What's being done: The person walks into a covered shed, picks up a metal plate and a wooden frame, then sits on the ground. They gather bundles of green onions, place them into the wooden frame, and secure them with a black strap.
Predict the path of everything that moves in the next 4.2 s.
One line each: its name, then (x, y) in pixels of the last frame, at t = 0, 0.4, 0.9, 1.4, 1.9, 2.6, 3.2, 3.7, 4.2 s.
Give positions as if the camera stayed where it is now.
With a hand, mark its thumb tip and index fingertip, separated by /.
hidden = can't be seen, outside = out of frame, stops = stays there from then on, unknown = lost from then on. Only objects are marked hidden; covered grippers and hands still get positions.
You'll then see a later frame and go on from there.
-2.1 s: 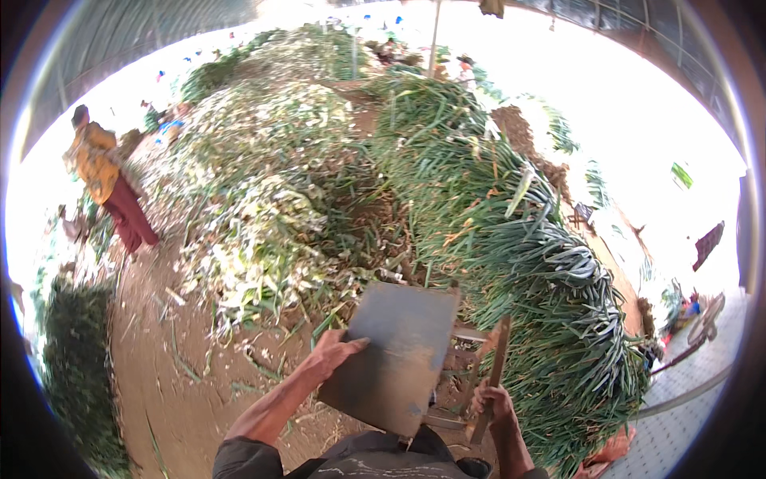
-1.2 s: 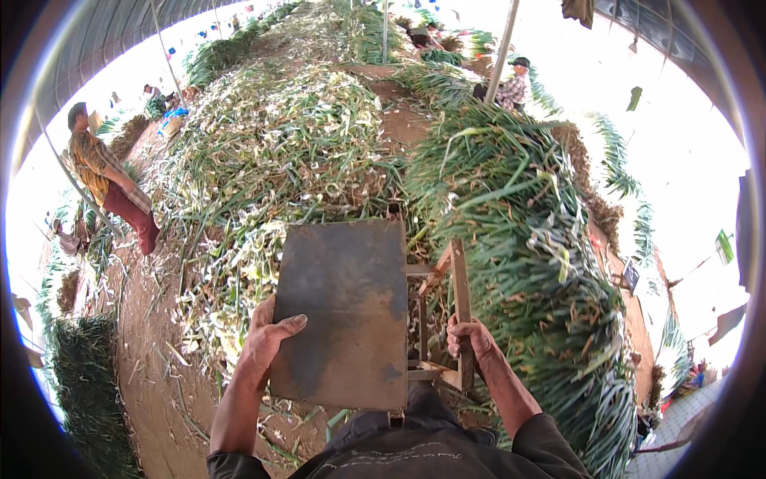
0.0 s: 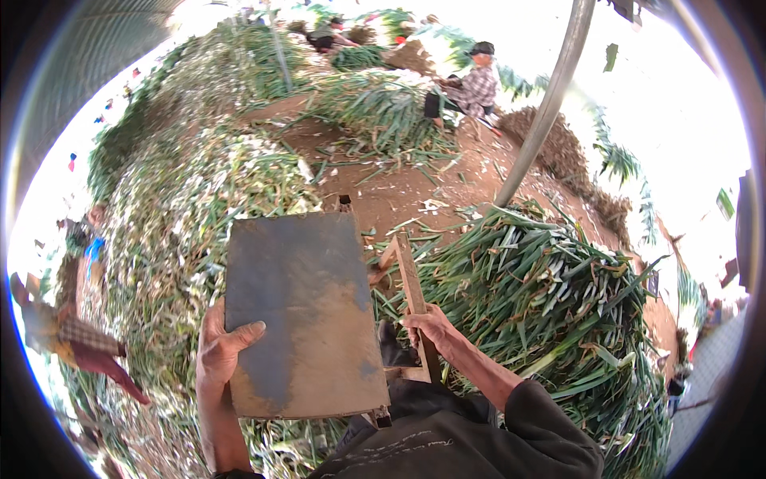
metal bundling stand with flat plate: (323, 315) (342, 173) (389, 93) (468, 81) (534, 94) (609, 136) (661, 191) (688, 245) (704, 274)
left hand: (263, 327)/(256, 301) (308, 138)/(304, 128) (373, 62)/(380, 60) (461, 53)/(467, 53) (534, 65)/(539, 69) (615, 110)/(619, 116) (673, 163)/(676, 170) (704, 221)/(706, 228) (717, 256)/(717, 261)
right hand: (402, 321)/(406, 321) (393, 208)/(399, 213) (418, 137)/(419, 140) (476, 120)/(477, 122) (534, 125)/(531, 125) (599, 161)/(597, 160) (649, 207)/(648, 205) (674, 258)/(673, 257) (691, 291)/(690, 289)

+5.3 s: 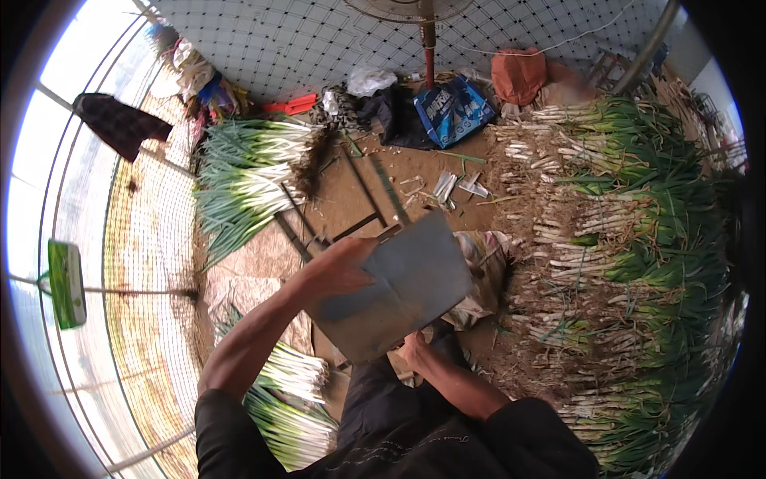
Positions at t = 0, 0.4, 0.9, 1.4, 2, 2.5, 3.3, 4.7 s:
metal bundling stand with flat plate: (377, 269) (416, 195) (361, 182) (352, 181) (356, 186) (367, 182) (364, 180) (371, 184)
black strap: hidden (414, 155) (378, 151) (371, 155) (368, 161) (370, 162) (396, 191) (400, 200)
left hand: (372, 278)/(374, 254) (395, 191)/(399, 190) (327, 193)/(330, 191) (305, 237)/(296, 237) (319, 227)/(318, 225) (337, 220)/(336, 217) stops
right hand: (386, 311)/(387, 312) (369, 238)/(372, 239) (366, 288)/(369, 289) (370, 203)/(384, 197) (386, 214)/(387, 213) (379, 212)/(383, 211) (400, 194)/(399, 191) (405, 198)/(406, 195)

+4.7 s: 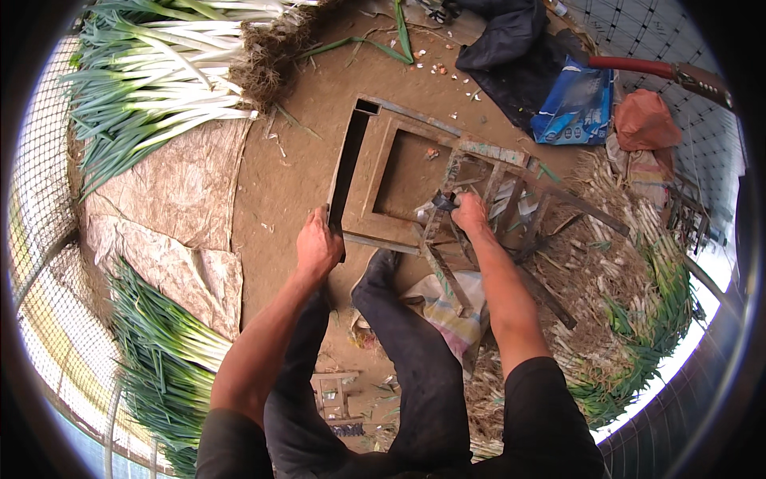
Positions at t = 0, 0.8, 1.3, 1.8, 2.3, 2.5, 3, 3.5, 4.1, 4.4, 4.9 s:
black strap: (446, 201) (452, 200) (466, 190) (510, 234) (609, 361) (602, 435) hidden hidden hidden hidden hidden
black strap: (450, 204) (459, 200) (474, 189) (559, 233) (681, 419) hidden hidden hidden hidden hidden hidden
left hand: (329, 229)/(325, 209) (327, 230)/(322, 213) (331, 223)/(324, 216) (327, 230)/(321, 211) (326, 304)/(314, 273) (419, 440)/(413, 388) unknown
right hand: (459, 210)/(460, 201) (463, 195)/(470, 188) (486, 190)/(493, 184) (616, 292)/(603, 310) unknown

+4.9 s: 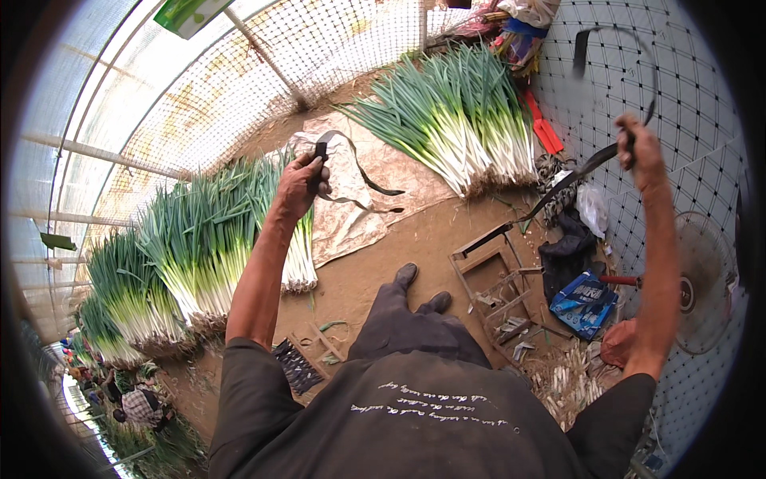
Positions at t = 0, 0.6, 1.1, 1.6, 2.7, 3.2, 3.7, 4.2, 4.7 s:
black strap: (329, 144) (485, 200) (468, 196) (463, 191) (455, 212) (452, 218) (379, 210) (277, 250) (280, 206)
black strap: (622, 146) (525, 153) (625, 152) (651, 170) (668, 195) (676, 194) (680, 213) (656, 194) (653, 203)
left hand: (320, 157)/(325, 157) (451, 244)/(454, 236) (366, 244)/(368, 249) (313, 241)/(304, 252) (287, 244)/(289, 243) (271, 256)/(272, 260) (229, 258)/(234, 259) (251, 243)/(253, 247) (285, 205)/(283, 212)
right hand: (627, 113)/(616, 123) (527, 131)/(515, 130) (598, 125)/(595, 124) (614, 140)/(614, 144) (677, 174)/(671, 171) (690, 166)/(685, 167) (696, 183)/(691, 180) (675, 165)/(668, 163) (656, 182)/(649, 186)

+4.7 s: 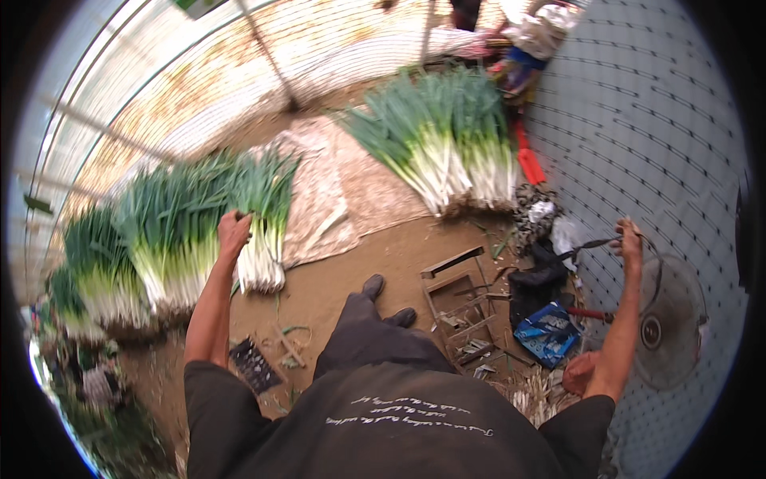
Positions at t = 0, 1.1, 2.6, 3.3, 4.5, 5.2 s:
black strap: (245, 216) (599, 110) (475, 142) (490, 170) (592, 188) hidden
black strap: (622, 238) (608, 342) hidden hidden hidden hidden
left hand: (250, 215)/(248, 222) (613, 76)/(610, 82) (488, 144)/(493, 140) (490, 159)/(488, 159) (378, 172)/(381, 169) (144, 308)/(145, 295)
right hand: (627, 219)/(620, 222) (601, 324)/(603, 319) (446, 171)/(460, 146) (441, 171)/(457, 163) (600, 219)/(616, 225) (410, 314)/(413, 306)

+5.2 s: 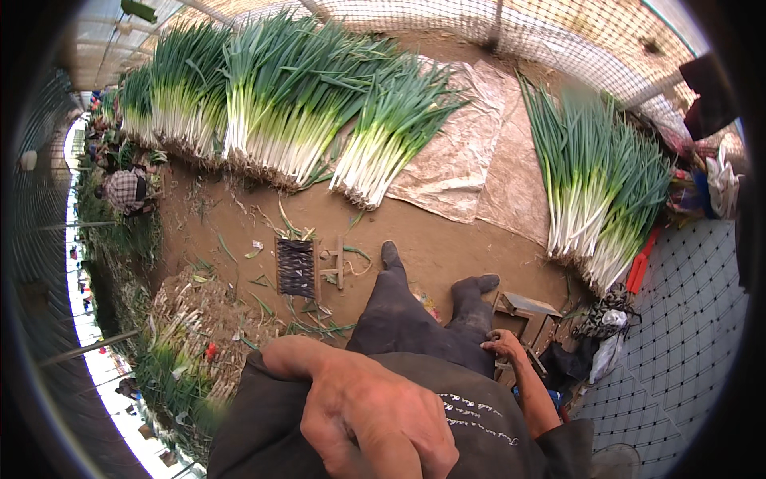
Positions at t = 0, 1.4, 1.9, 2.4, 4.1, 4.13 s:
bundle of green onions: (389, 134) (389, 134) (374, 149) (379, 151) (379, 129) (380, 126)
left hand: outside (330, 179)/(327, 172) (318, 167)/(317, 156) (349, 167)/(350, 167) (353, 146)/(353, 150) (353, 144)/(353, 147)
right hand: (483, 348)/(489, 339) (382, 212)/(396, 215) (372, 194)/(382, 192) (371, 187)/(379, 190) (357, 148)/(368, 146) (357, 145)/(368, 144)

